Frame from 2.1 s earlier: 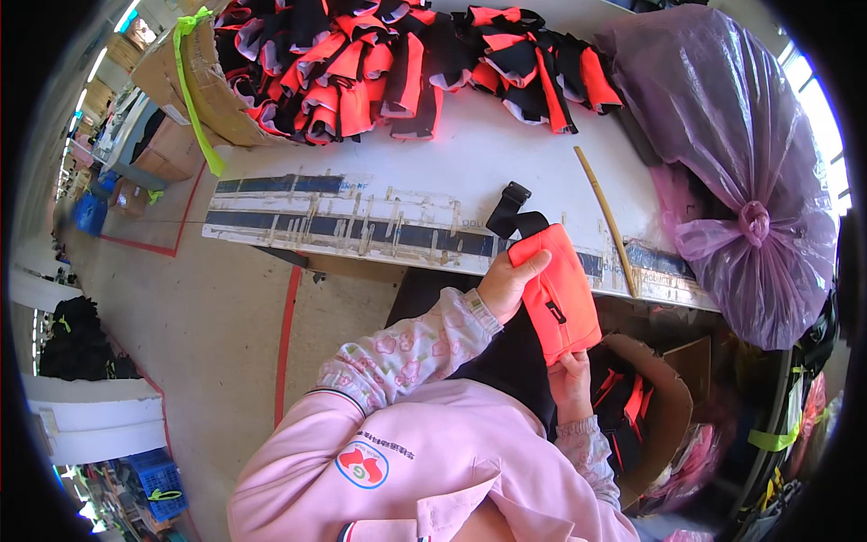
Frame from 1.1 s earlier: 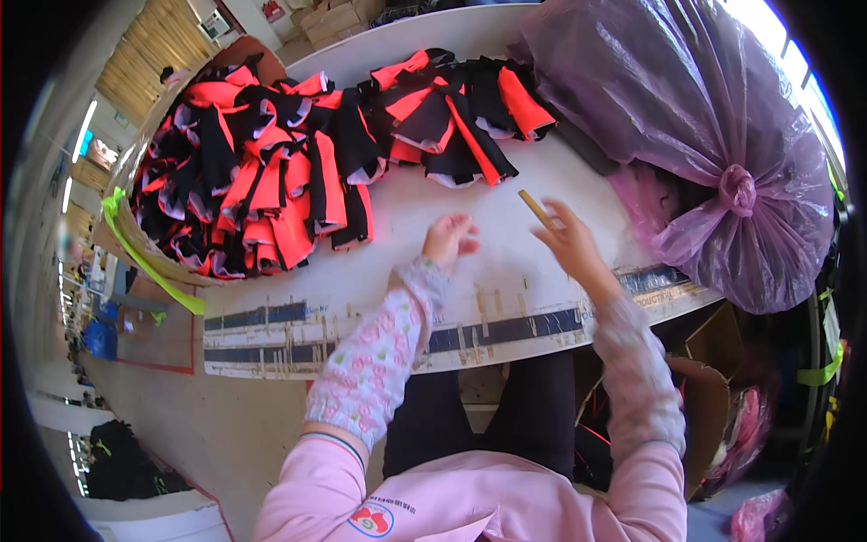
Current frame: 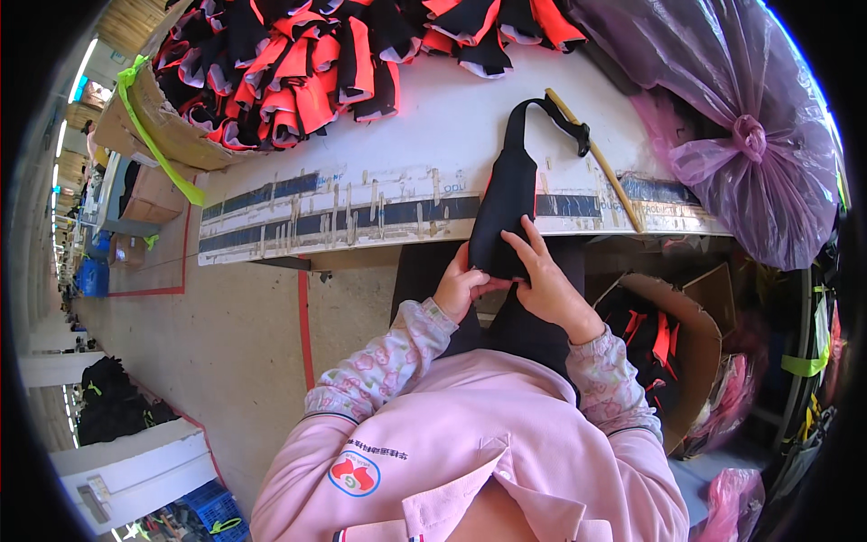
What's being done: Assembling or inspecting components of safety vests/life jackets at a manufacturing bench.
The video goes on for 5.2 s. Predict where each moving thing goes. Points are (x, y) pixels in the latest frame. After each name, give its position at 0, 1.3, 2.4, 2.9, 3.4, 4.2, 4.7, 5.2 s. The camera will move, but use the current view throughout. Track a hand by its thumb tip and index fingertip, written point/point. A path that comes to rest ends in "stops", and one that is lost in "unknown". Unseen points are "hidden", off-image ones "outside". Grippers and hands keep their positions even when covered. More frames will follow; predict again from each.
orange and black zippered pouch with strap: (504, 214) (501, 202) (497, 198) (508, 202) (499, 197) (501, 200) (507, 206) (497, 206)
flat bamboo stick: (597, 159) (597, 159) (597, 159) (597, 150) (588, 173) (572, 320) (541, 273) (530, 281)
left hand: (489, 269)/(492, 245) (500, 257)/(506, 250) (498, 238)/(510, 237) (511, 236)/(524, 237) (508, 237)/(523, 241) (507, 244)/(522, 251) (516, 259)/(525, 258) (515, 253)/(525, 258)
right hand: (527, 279)/(513, 236) (531, 258)/(520, 228) (519, 257)/(509, 227) (634, 217)/(638, 207) (627, 258)/(626, 255) (610, 377)/(605, 390) (550, 298)/(551, 316) (548, 322)/(538, 341)

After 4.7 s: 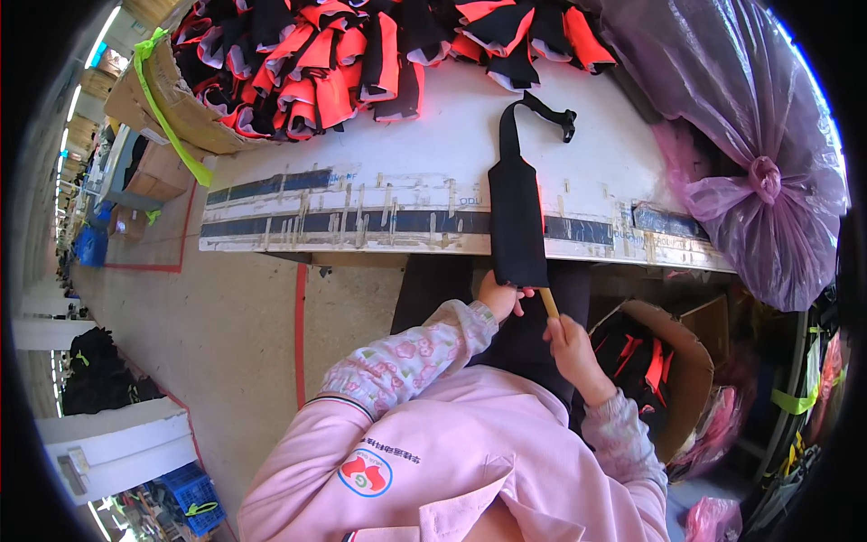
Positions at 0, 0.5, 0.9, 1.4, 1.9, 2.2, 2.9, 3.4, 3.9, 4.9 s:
orange and black zippered pouch with strap: (516, 224) (506, 223) (520, 230) (501, 210) (482, 171) (477, 169) (474, 174) (483, 171) (498, 170) (530, 204)
flat bamboo stick: (546, 295) (534, 304) (541, 303) (535, 287) (620, 203) (615, 177) stops
gray foam pad: hidden hidden hidden hidden hidden hidden hidden (668, 142) (524, 314) (508, 267)
left hand: (521, 278)/(530, 278) (520, 272)/(529, 278) (521, 274)/(530, 277) (508, 258)/(517, 262) (484, 223)/(492, 224) (482, 222)/(492, 227) (479, 232)/(488, 239) (480, 228)/(489, 232) (500, 244)/(508, 240) (527, 263)/(531, 248)
right hand: (552, 321)/(551, 338) (548, 345)/(537, 363) (538, 325)/(527, 338) (543, 321)/(538, 335) (649, 273)/(653, 271) (685, 175)/(686, 168) (716, 204)/(731, 199) (681, 168)/(682, 149) (543, 276)/(528, 287) (531, 277)/(528, 258)

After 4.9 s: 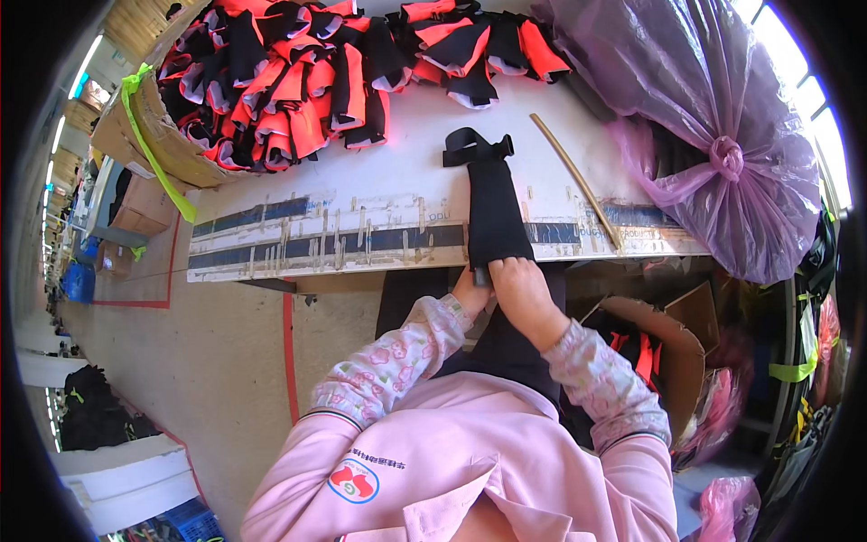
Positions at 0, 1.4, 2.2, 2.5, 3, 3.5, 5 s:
orange and black zippered pouch with strap: (497, 214) (482, 220) (472, 213) (472, 220) (465, 210) (464, 228) (494, 233)
left hand: (500, 270)/(503, 256) (478, 277)/(478, 258) (477, 269)/(480, 266) (473, 275)/(483, 272) (468, 272)/(477, 276) (480, 278)/(480, 286) (474, 190)/(484, 183)
right hand: (504, 282)/(499, 264) (471, 284)/(469, 279) (482, 282)/(470, 252) (483, 286)/(473, 257) (469, 278)/(474, 238) (434, 189)/(459, 157) (607, 223)/(613, 216)

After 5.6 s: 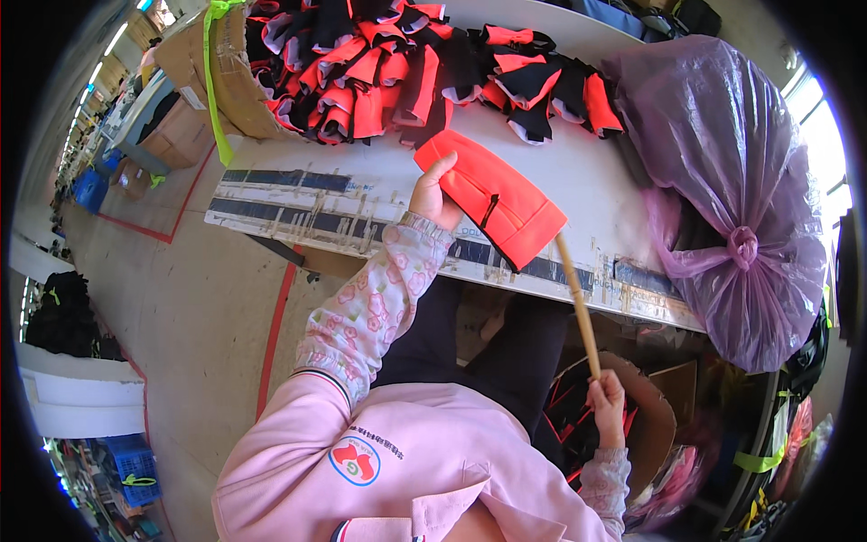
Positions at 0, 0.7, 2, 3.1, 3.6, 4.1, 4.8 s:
orange and black zippered pouch with strap: (493, 198) (499, 205) (625, 350) hidden hidden hidden hidden
flat bamboo stick: (580, 309) (556, 331) (746, 378) (620, 91) (600, 120) (576, 156) (611, 171)
bunch of orange and black fabric shells: (550, 93) (550, 93) (550, 93) (550, 93) (541, 107) (518, 133) (542, 137)
orange and black fabric shell with strap: (511, 35) (511, 35) (511, 35) (511, 35) (511, 35) (511, 35) (532, 54)
left hand: (452, 154)/(464, 150) (461, 161)/(471, 157) (605, 360)/(618, 341) (482, 77)/(477, 73) (516, 103)/(495, 90) (479, 147)/(460, 123) (509, 49)/(489, 46)
right hand: (595, 381)/(593, 383) (586, 388)/(580, 398) (702, 431)/(684, 439) (630, 116)/(629, 115) (594, 128)/(589, 122) (584, 172)/(583, 163) (612, 221)/(620, 211)

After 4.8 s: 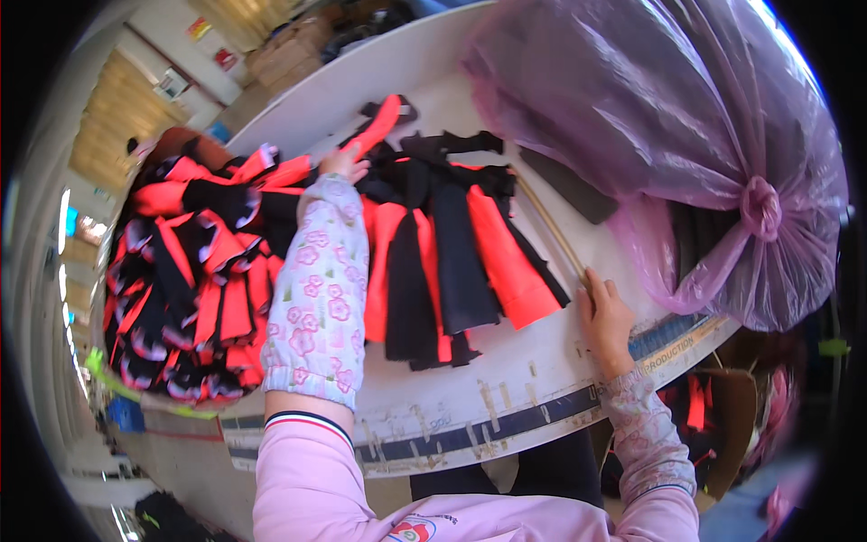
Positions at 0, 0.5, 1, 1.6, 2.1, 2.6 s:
flat bamboo stick: (550, 225) (546, 224) (562, 267) stops
orange and black fabric shell with strap: (375, 127) (362, 129) (427, 458) (485, 476) (472, 452) (472, 458)
left hand: (348, 144)/(330, 151) (339, 133)/(329, 131) (448, 452)/(444, 459) (482, 486)/(488, 471) (473, 461)/(470, 445) (481, 457)/(490, 443)
right hand: (584, 293)/(587, 271) (582, 292)/(585, 272) (541, 355)/(542, 328) (495, 433)/(507, 397) (492, 413)/(494, 386) (478, 417)/(483, 384)

